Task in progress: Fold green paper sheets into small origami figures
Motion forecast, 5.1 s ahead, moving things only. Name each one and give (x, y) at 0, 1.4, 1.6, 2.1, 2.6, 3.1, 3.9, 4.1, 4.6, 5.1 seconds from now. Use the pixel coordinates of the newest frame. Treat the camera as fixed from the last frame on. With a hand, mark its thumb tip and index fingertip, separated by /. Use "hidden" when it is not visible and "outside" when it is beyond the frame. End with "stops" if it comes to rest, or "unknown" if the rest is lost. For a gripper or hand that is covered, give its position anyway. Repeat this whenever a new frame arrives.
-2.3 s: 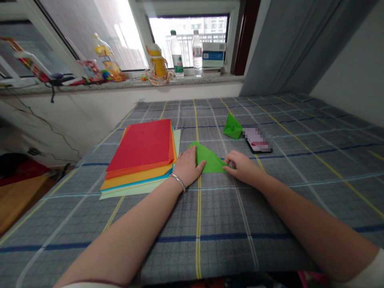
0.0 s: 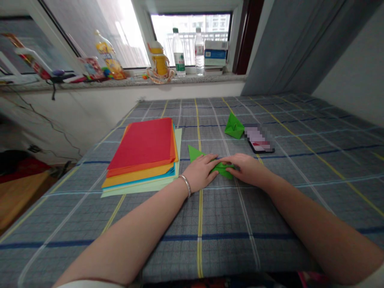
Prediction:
left hand: (217, 173)/(221, 161) (217, 173)/(221, 170) (217, 173)/(221, 171) (217, 173)/(222, 170) (218, 174)/(225, 168) (218, 174)/(224, 170) (218, 175)/(224, 172) (220, 176)/(226, 173) (218, 175)/(221, 175) (214, 175)/(214, 174)
right hand: (229, 169)/(219, 163) (230, 173)/(225, 170) (227, 169)/(225, 169) (228, 167)/(225, 162) (231, 166)/(227, 160) (232, 168)/(231, 167) (233, 168)/(230, 170) (228, 169)/(226, 166) (235, 169)/(229, 159) (233, 161)/(229, 166)

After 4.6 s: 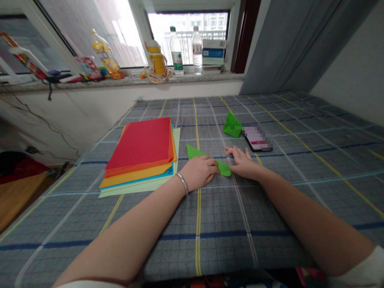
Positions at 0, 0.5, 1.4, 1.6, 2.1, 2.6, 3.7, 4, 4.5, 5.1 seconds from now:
green folded paper sheet: (210, 162) (212, 162) (206, 153) (209, 141) (225, 150) (225, 152) (226, 154) stops
left hand: (215, 173)/(219, 174) (212, 174)/(212, 173) (215, 168)/(218, 147) (215, 165)/(219, 146) (215, 168)/(218, 157) (217, 177)/(219, 160) (216, 174)/(220, 163) (216, 175)/(220, 163) (219, 176)/(222, 177) (212, 179)/(217, 179)
right hand: (233, 168)/(227, 158) (231, 160)/(227, 164) (223, 164)/(226, 163) (224, 161)/(226, 161) (224, 172)/(219, 171) (222, 175)/(218, 173) (220, 173)/(224, 171) (222, 171)/(226, 168) stops

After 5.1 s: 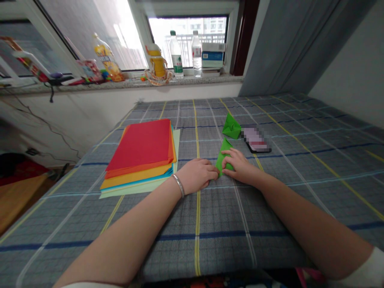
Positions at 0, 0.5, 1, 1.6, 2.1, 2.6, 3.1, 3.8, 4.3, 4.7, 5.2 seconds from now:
green folded paper sheet: (224, 157) (224, 157) (224, 157) (225, 158) (226, 158) (226, 160) (218, 155) (220, 153) (218, 157) (216, 161) (215, 162)
left hand: (211, 180)/(216, 180) (206, 181)/(213, 182) (211, 182)/(216, 181) (211, 181)/(214, 181) (210, 174)/(213, 178) (214, 169)/(216, 161) (214, 164)/(216, 147) (221, 172)/(217, 144) (213, 168)/(215, 142) (209, 159)/(213, 153) (209, 157)/(212, 151)
right hand: (223, 171)/(223, 169) (223, 171)/(224, 169) (222, 174)/(222, 168) (227, 173)/(227, 162) (239, 164)/(235, 162) (238, 161)/(234, 148) (227, 158)/(228, 145) (217, 163)/(223, 139) (221, 165)/(222, 139) (225, 168)/(218, 145) (222, 157)/(217, 142)

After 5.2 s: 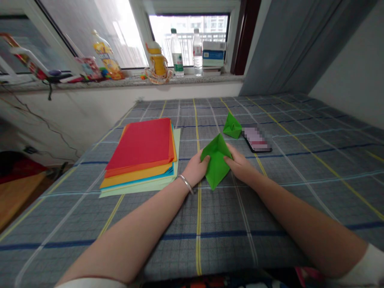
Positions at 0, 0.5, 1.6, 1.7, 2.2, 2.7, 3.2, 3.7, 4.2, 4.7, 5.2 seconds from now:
left hand: (210, 156)/(214, 150) (205, 154)/(211, 147) (201, 161)/(211, 154) (201, 162)/(211, 155) (203, 166)/(211, 157) (212, 168)/(212, 157) (215, 173)/(214, 157) (216, 169)/(215, 155) (216, 163)/(216, 151) (217, 159)/(216, 149) (218, 166)/(211, 151)
right hand: (224, 157)/(218, 141) (229, 155)/(224, 146) (235, 163)/(231, 164) (235, 165)/(231, 165) (234, 165)/(231, 167) (219, 172)/(219, 158) (217, 177)/(216, 155) (217, 170)/(213, 154) (218, 164)/(214, 149) (218, 164)/(219, 149) (219, 170)/(226, 154)

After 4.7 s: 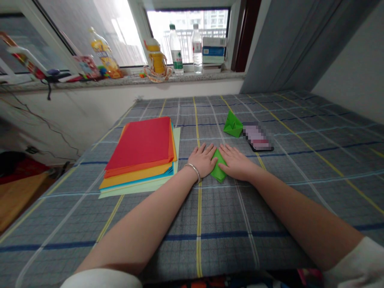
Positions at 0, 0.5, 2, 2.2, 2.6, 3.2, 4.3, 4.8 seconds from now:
left hand: (217, 159)/(217, 148) (218, 166)/(211, 151) (201, 165)/(196, 163) (209, 167)/(199, 161) (214, 172)/(201, 157) (212, 172)/(214, 162) (215, 172)/(216, 170) (213, 176)/(213, 176)
right hand: (218, 164)/(219, 149) (220, 170)/(226, 154) (235, 162)/(237, 163) (231, 163)/(236, 161) (220, 175)/(224, 156) (226, 176)/(222, 169) (224, 173)/(219, 171) (223, 176)/(220, 177)

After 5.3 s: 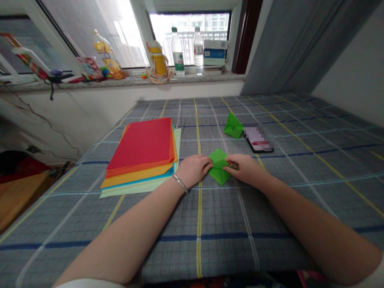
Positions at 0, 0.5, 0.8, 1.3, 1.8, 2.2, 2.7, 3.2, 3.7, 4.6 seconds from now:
green folded paper sheet: (219, 166) (221, 170) (222, 171) (222, 171) (223, 171) (223, 175) stops
left hand: (212, 165)/(210, 166) (211, 164)/(210, 165) (211, 163)/(209, 165) (210, 162)/(208, 165) (211, 163)/(210, 165) (212, 167)/(210, 170) (206, 168)/(202, 173) (202, 170)/(199, 173) (207, 169)/(203, 172) (221, 170)/(224, 159)
right hand: (225, 168)/(224, 165) (229, 168)/(232, 169) (234, 168)/(236, 169) (240, 168)/(242, 170) (239, 168)/(238, 168) (226, 168)/(232, 172) (226, 163)/(229, 165) (226, 164)/(230, 163) (227, 164)/(228, 161) (226, 164)/(225, 160)

